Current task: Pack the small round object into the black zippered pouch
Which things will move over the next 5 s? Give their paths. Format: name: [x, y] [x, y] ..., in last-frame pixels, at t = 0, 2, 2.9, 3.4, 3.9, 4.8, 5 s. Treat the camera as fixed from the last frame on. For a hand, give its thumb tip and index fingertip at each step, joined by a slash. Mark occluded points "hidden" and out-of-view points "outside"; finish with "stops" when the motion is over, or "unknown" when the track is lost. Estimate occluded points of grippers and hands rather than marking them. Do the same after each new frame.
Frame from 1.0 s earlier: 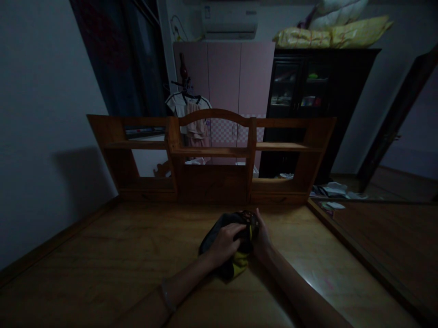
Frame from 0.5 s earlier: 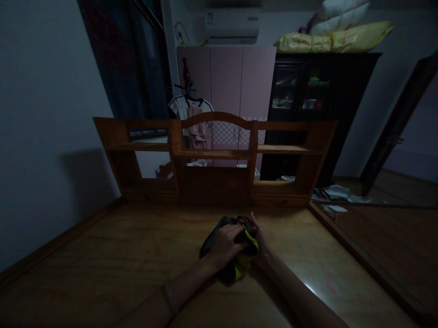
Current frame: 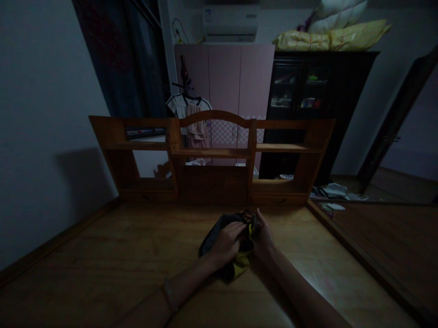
small round shiny object: [251, 220] [243, 221] [243, 219] [242, 219] [241, 221] [243, 222] [244, 222]
left hand: [240, 236]/[250, 226] [243, 238]/[246, 228] [244, 236]/[244, 230] [240, 231]/[241, 228] [231, 220]/[240, 224] [244, 235]/[244, 225] [242, 237]/[248, 228]
right hand: [255, 210]/[247, 213] [249, 212]/[238, 217] [250, 215]/[246, 211] [249, 217]/[244, 211] [241, 226]/[239, 212] [246, 215]/[244, 217] [248, 214]/[245, 214]

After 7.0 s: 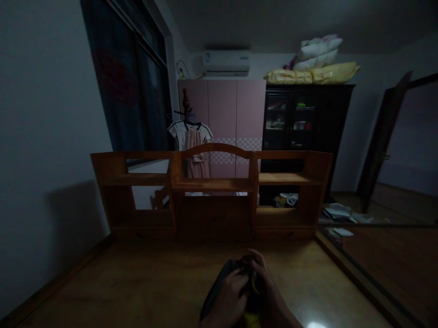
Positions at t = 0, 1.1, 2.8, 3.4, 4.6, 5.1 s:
black and yellow cloth pouch: [236, 297] [240, 305] [237, 316] [237, 316] [233, 306] [233, 306]
small round shiny object: [251, 266] [257, 268] [259, 270] [259, 271] [255, 277] [253, 278]
left hand: [246, 291]/[258, 285] [252, 294]/[262, 284] [249, 290]/[259, 286] [250, 290]/[260, 288] [241, 273]/[245, 264] [239, 277]/[242, 266]
right hand: [255, 262]/[251, 252] [262, 268]/[263, 261] [264, 259]/[258, 259] [261, 259]/[256, 259] [251, 264]/[248, 263] [252, 265]/[250, 264]

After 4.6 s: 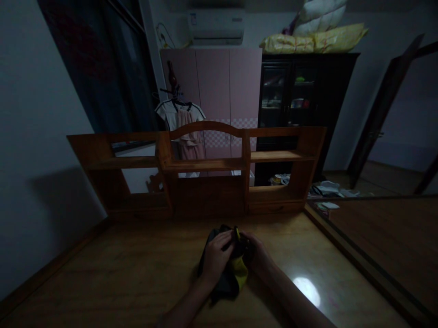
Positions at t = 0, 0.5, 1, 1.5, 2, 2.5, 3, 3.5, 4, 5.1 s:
small round shiny object: [246, 244] [244, 245] [245, 244] [245, 245] [243, 245] [247, 244] [250, 239] [250, 238] [248, 236] [256, 234]
left hand: [233, 242]/[237, 234] [232, 245]/[234, 236] [232, 242]/[235, 236] [232, 245]/[234, 236] [233, 246]/[234, 235] [233, 242]/[235, 236] [236, 243]/[239, 238] [229, 236]/[232, 233] [231, 237]/[234, 235] [236, 252]/[244, 236]
right hand: [243, 234]/[240, 233] [243, 235]/[241, 234] [245, 233]/[240, 234] [243, 234]/[237, 234] [243, 235]/[238, 235] [248, 233]/[244, 234] [255, 228]/[249, 229] [254, 227]/[244, 227] [251, 227]/[245, 226] [260, 225]/[249, 224]

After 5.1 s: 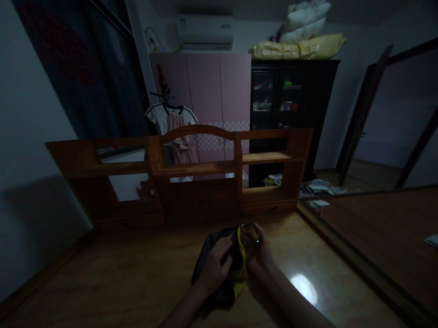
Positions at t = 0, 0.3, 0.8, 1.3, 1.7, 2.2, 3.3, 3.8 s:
left hand: [231, 256]/[238, 239] [233, 255]/[244, 240] [227, 256]/[243, 243] [227, 255]/[240, 248] [226, 256]/[241, 245] stops
right hand: [254, 227]/[244, 227] [255, 226]/[246, 228] [248, 229]/[240, 231] stops

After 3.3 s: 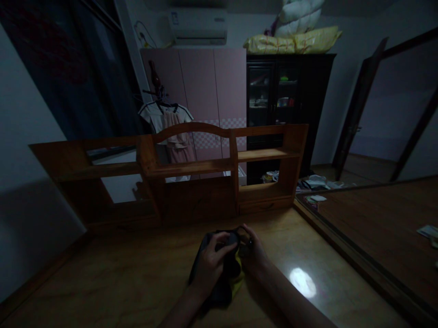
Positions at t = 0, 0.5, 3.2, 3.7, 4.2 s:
small round shiny object: [244, 239] [244, 239] hidden [237, 240] [235, 241]
left hand: [222, 256]/[237, 245] [223, 255]/[238, 242] [227, 254]/[236, 236] [227, 251]/[230, 233] [224, 248]/[227, 232]

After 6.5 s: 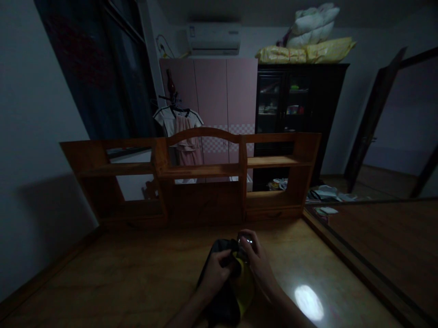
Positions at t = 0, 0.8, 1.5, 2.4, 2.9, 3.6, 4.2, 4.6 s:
left hand: [239, 262]/[242, 254] [236, 257]/[241, 255] [238, 262]/[240, 259] [235, 257]/[237, 248] [236, 256]/[237, 251] [233, 254]/[234, 251] stops
right hand: [245, 240]/[242, 235] [245, 243]/[240, 237] [240, 248]/[237, 239] [244, 238]/[240, 238] [242, 239]/[238, 239] [241, 246]/[240, 233] unknown

